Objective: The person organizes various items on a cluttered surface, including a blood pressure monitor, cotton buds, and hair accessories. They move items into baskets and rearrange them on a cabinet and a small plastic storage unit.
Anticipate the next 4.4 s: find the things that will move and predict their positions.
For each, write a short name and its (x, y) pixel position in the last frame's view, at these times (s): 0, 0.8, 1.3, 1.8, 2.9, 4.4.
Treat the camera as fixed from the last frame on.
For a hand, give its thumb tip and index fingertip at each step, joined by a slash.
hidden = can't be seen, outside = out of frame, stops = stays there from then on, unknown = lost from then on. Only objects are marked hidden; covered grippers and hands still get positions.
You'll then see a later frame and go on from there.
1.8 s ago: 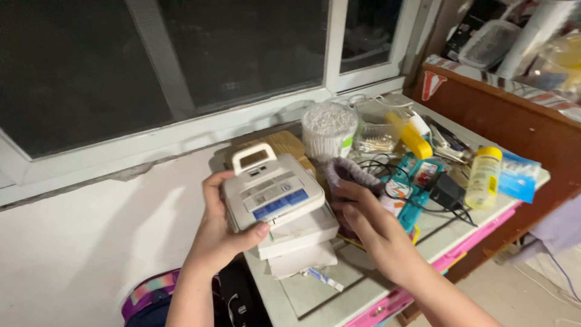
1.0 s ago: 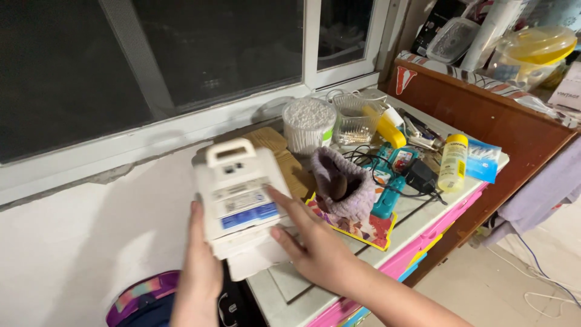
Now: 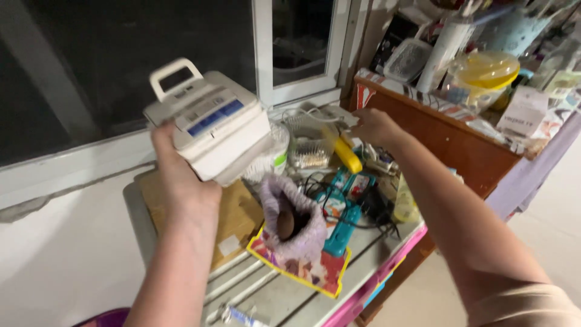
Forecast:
white router stacked on a white box: (211, 125) (198, 142) (207, 143) (207, 149) (204, 209) (253, 245)
white charger with cable: (343, 117) (371, 112) (388, 108) (349, 135) (364, 134) (364, 134)
black power adapter with cable: (374, 205) (374, 205) (374, 205) (374, 205) (385, 210) (447, 226)
left hand: (167, 125)/(190, 108) (161, 142)/(177, 128) (169, 143)/(185, 127) (168, 150)/(185, 136) (156, 209)/(174, 199) (283, 256)/(243, 212)
right hand: (351, 133)/(354, 114) (374, 94)/(372, 87) (390, 91)/(395, 77) (347, 151)/(342, 123) (373, 201)/(362, 172) (475, 220)/(466, 200)

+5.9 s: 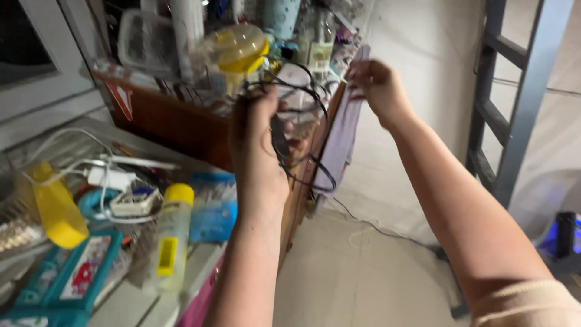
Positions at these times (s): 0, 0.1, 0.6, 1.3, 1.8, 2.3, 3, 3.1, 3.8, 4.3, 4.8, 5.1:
black power adapter with cable: (278, 138) (265, 116) (233, 96) (275, 76) (242, 90) outside hidden hidden hidden hidden hidden hidden
small metal hair clip: hidden hidden hidden (321, 8) outside (98, 268) hidden hidden hidden hidden hidden hidden
left hand: (268, 102)/(272, 96) (252, 74)/(256, 74) (219, 61)/(220, 56) (265, 47)/(269, 41) (232, 59)/(227, 58) outside unknown
right hand: (357, 77)/(350, 67) (352, 48)/(343, 35) (339, 4)/(331, 3) (325, 8)/(321, 12) outside (110, 197)/(84, 218) unknown

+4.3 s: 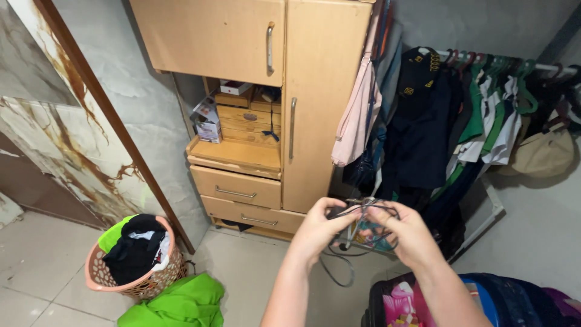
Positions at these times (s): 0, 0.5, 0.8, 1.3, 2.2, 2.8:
black power adapter with cable: (338, 221) (272, 226) (240, 223) (287, 244) (217, 244) (205, 246)
small metal hair clip: (370, 204) (369, 229) (382, 230) (324, 217) (295, 223) (333, 262)
left hand: (359, 211)/(349, 207) (273, 202)/(278, 204) (229, 204)/(235, 200) (290, 230)/(292, 201) (215, 222)/(227, 227) (203, 224)/(212, 211)
right hand: (377, 210)/(368, 207) (378, 227)/(372, 226) (381, 233)/(377, 235) (339, 214)/(331, 214) (294, 223)/(293, 226) (336, 264)/(334, 254)

